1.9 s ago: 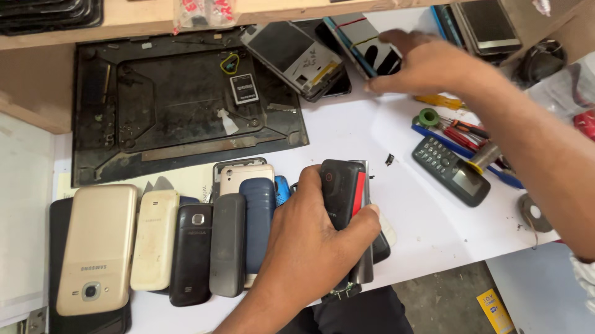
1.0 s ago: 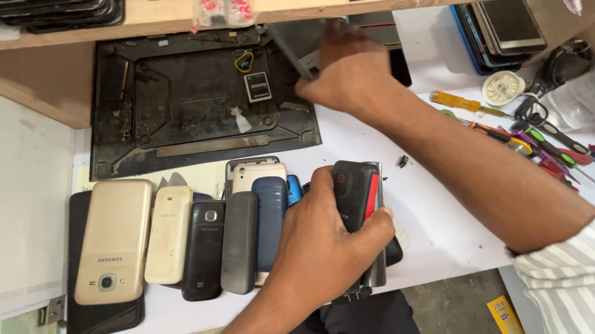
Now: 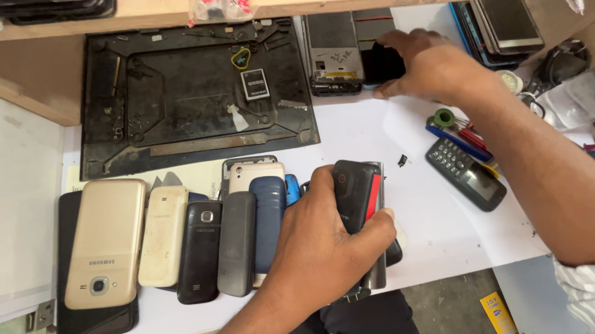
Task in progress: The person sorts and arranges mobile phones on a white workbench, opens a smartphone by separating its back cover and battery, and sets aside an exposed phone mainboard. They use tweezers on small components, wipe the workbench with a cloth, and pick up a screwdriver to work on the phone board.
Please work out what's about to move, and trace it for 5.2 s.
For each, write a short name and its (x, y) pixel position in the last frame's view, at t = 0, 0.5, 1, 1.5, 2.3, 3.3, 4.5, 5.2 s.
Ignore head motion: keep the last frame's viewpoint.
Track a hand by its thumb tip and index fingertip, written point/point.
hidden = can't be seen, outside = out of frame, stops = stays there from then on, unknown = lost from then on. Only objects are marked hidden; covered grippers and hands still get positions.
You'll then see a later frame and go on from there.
pair of black and red keypad phones: (363, 208) (359, 209) (325, 166) (329, 174) (361, 202) (370, 212) (351, 217) (286, 124)
rubber-banded dark smartphone bundle: (379, 48) (374, 56) (395, 51) stops
phone bundle with light blue smartphone: (507, 24) (507, 24) (507, 24) (507, 24) (511, 20) (464, 34) (392, 50) (392, 50)
phone bundle with royal blue smartphone: (465, 33) (465, 33) (465, 33) (465, 33) (465, 33) (465, 33) (478, 14) (423, 35)
left hand: (384, 216)/(346, 197) (385, 214)/(346, 192) (330, 136)/(328, 140) (323, 144)/(338, 122) (362, 177)/(373, 172) (387, 202)/(379, 174) (364, 205)/(365, 178) (304, 105)/(310, 104)
right hand: (382, 99)/(386, 37) (352, 99)/(368, 18) (360, 189)/(348, 165) (348, 216)/(342, 170) (455, 62)/(515, 20) (477, 3)/(482, 2) (476, 35)/(500, 3) outside

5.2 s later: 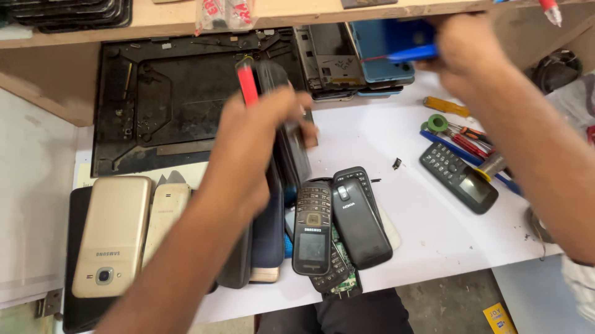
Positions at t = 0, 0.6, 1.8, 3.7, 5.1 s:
pair of black and red keypad phones: (277, 125) (291, 88) (285, 71) hidden (472, 35)
phone bundle with light blue smartphone: (383, 61) hidden (371, 42) (386, 46) (386, 46)
phone bundle with royal blue smartphone: (409, 43) (331, 57) stops
left hand: (294, 107)/(300, 107) (304, 54)/(304, 55) (308, 49)/(298, 34) (327, 226)/(307, 184) (287, 233)/(254, 209)
right hand: (427, 4)/(420, 9) (330, 24)/(349, 5) (358, 66)/(353, 44) unknown

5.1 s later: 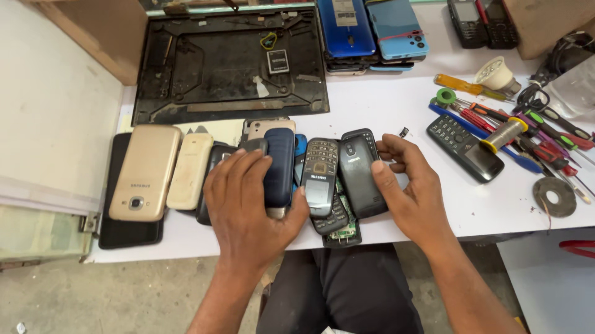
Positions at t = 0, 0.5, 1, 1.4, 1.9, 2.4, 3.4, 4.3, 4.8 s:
black keypad phone: (366, 138) (366, 138) (366, 138) (366, 138) (371, 141) (376, 24) (358, 30) stops
black Nokia phone paired with white phone: (363, 176) (363, 176) (363, 176) (363, 176) (363, 176) (363, 176) (359, 166) (382, 159) (503, 31)
left hand: (295, 191)/(267, 162) (302, 183)/(268, 156) (289, 189)/(255, 159) (288, 195)/(252, 163) (294, 202)/(260, 171) (295, 204)/(266, 172) (308, 210)/(265, 164) (294, 220)/(268, 191) (285, 229)/(267, 214)
right hand: (376, 165)/(384, 139) (396, 144)/(385, 131) (388, 154)/(382, 135) (384, 160)/(380, 141) (382, 128)/(380, 137) (421, 33)/(413, 40) (347, 200)/(380, 169) (379, 196)/(402, 154) (509, 35)/(510, 27)

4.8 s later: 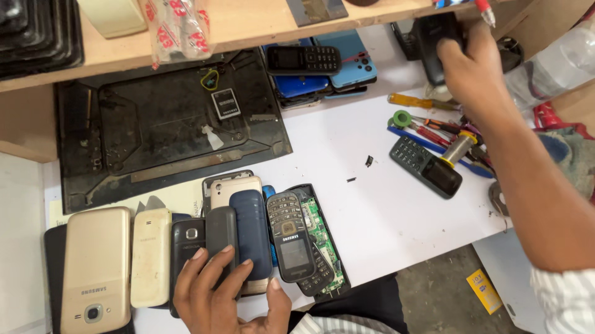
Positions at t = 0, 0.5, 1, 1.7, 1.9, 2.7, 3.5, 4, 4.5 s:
black Nokia phone paired with white phone: (439, 46) (430, 39) (423, 34) (432, 26) (434, 26) (443, 30) stops
navy blue keypad phone: (250, 234) (250, 234) (250, 234) (250, 234) (250, 234) (250, 234) (244, 231) (230, 227) (221, 211)
dark grey keypad phone: (222, 238) (222, 238) (222, 238) (222, 238) (222, 238) (222, 238) (215, 219) (204, 223) (200, 216)
left hand: (269, 282)/(247, 269) (267, 279)/(248, 268) (267, 273)/(245, 262) (267, 274)/(247, 262) (266, 272)/(247, 261) (268, 269)/(235, 247) (261, 268)/(216, 219) (257, 247)/(214, 214) (235, 239)/(207, 208)
right hand: (444, 46)/(442, 36) (426, 27)/(442, 12) (417, 30)/(440, 11) (431, 13)/outside (402, 24)/outside (349, 170)/(355, 144) (292, 227)/(300, 187) (276, 239)/(290, 183) (280, 225)/(291, 189)

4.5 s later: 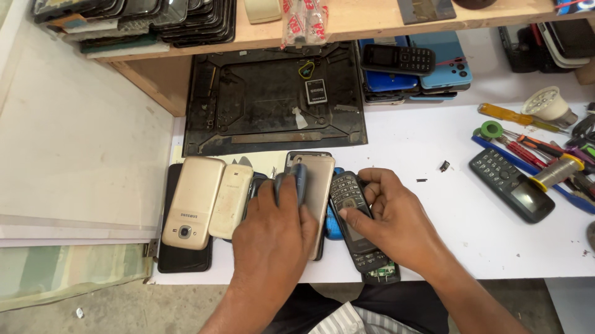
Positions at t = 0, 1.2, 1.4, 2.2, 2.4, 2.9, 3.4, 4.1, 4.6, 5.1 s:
worn grey Samsung keypad phone: (353, 213) (440, 180) (513, 120) (507, 79) (506, 69) (502, 43) stops
navy blue keypad phone: (298, 184) (420, 183) (493, 136) hidden hidden hidden hidden hidden hidden hidden
dark grey keypad phone: (281, 184) (433, 230) (500, 168) hidden hidden hidden hidden hidden hidden hidden
black Samsung keypad phone: (370, 260) (370, 260) (370, 260) (370, 260) (370, 260) (370, 260) (370, 260) (358, 223) (468, 162) (549, 40)
left hand: (302, 212)/(285, 180) (409, 240)/(366, 180) (347, 248)/(332, 214) (304, 262)/(299, 257) (303, 259)/(296, 251) (303, 253)/(296, 248) (315, 247)/(301, 233) (330, 248)/(300, 201) (337, 247)/(315, 217) (321, 250)/(310, 233)
right hand: (344, 212)/(360, 182) (446, 188)/(453, 152) (514, 116)/(529, 93) (485, 12)/outside (480, 23)/(491, 2) (521, 32)/(528, 19) (485, 83)/(508, 65) (353, 254)/(374, 193) (472, 182)/(498, 151) (531, 55)/(555, 41)

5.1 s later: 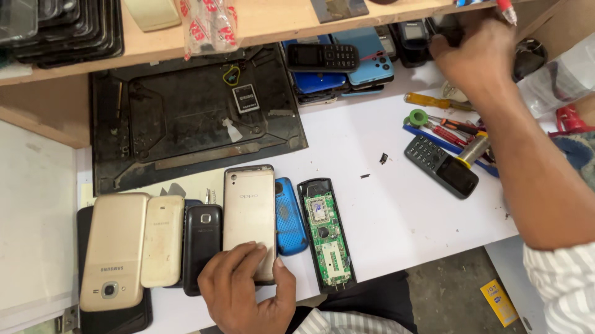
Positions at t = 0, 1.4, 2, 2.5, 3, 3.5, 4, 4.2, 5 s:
phone with exposed green mainboard: (326, 236) (342, 202) (350, 201) stops
bright blue keypad phone: (289, 216) (289, 216) (284, 204) (410, 121) (399, 35) (390, 38) stops
banded gold and blue Vivo smartphones: (250, 221) (250, 223) (219, 215) (269, 233) (272, 232) stops
left hand: (275, 264)/(261, 250) (276, 273)/(244, 237) (225, 252)/(207, 238) (261, 264)/(229, 237) (270, 265)/(233, 244) (267, 270)/(242, 255) stops
right hand: (437, 44)/(453, 30) (337, 223)/(352, 170) (294, 235)/(303, 201) (424, 138)/(425, 126) (417, 45)/(412, 34) (432, 37)/(425, 41) (470, 51)/(461, 57) (477, 50)/(460, 53) (457, 149)/(468, 123)

